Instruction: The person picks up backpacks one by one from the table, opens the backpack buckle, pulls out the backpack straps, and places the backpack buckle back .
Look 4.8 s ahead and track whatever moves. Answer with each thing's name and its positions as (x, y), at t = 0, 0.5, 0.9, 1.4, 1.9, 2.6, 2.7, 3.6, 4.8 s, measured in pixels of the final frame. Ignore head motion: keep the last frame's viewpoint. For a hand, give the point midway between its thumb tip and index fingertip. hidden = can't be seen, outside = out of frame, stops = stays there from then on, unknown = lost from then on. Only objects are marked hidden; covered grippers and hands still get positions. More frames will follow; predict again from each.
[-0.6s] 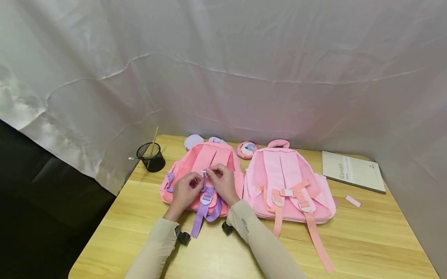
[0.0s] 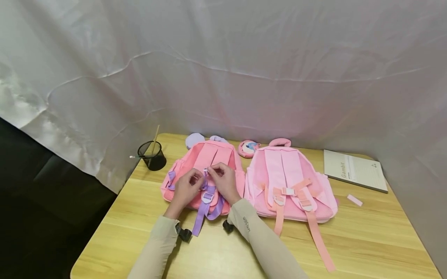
right hand: (209, 168) (208, 169) (209, 167) (206, 171) (206, 170) (206, 171) (206, 171) (207, 171) (220, 165)

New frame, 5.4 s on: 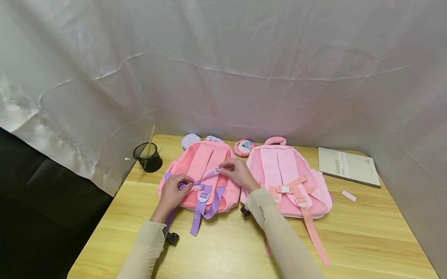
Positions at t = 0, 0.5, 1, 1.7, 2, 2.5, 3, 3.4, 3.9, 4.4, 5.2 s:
left hand: (194, 183) (193, 183) (193, 183) (193, 183) (193, 182) (212, 179) (265, 185) (282, 187) stops
right hand: (220, 168) (220, 171) (220, 173) (220, 172) (219, 171) (238, 166) (291, 179) (286, 189) (286, 190) stops

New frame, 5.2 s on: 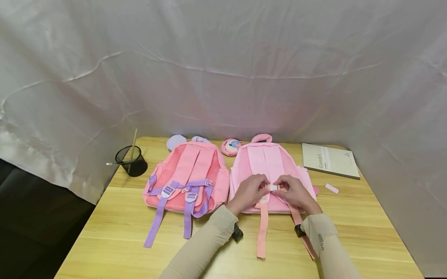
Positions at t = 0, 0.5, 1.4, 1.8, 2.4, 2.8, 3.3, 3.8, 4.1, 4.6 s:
peach backpack strap with buckle: (273, 187) (273, 187) (273, 183) (277, 183) (269, 181) (263, 180) stops
left hand: (270, 187) (270, 188) (268, 184) (266, 183) (263, 179) stops
right hand: (275, 189) (276, 190) (279, 183) (287, 183) (275, 178) (265, 181) (265, 180) (266, 179) (265, 180) (269, 180)

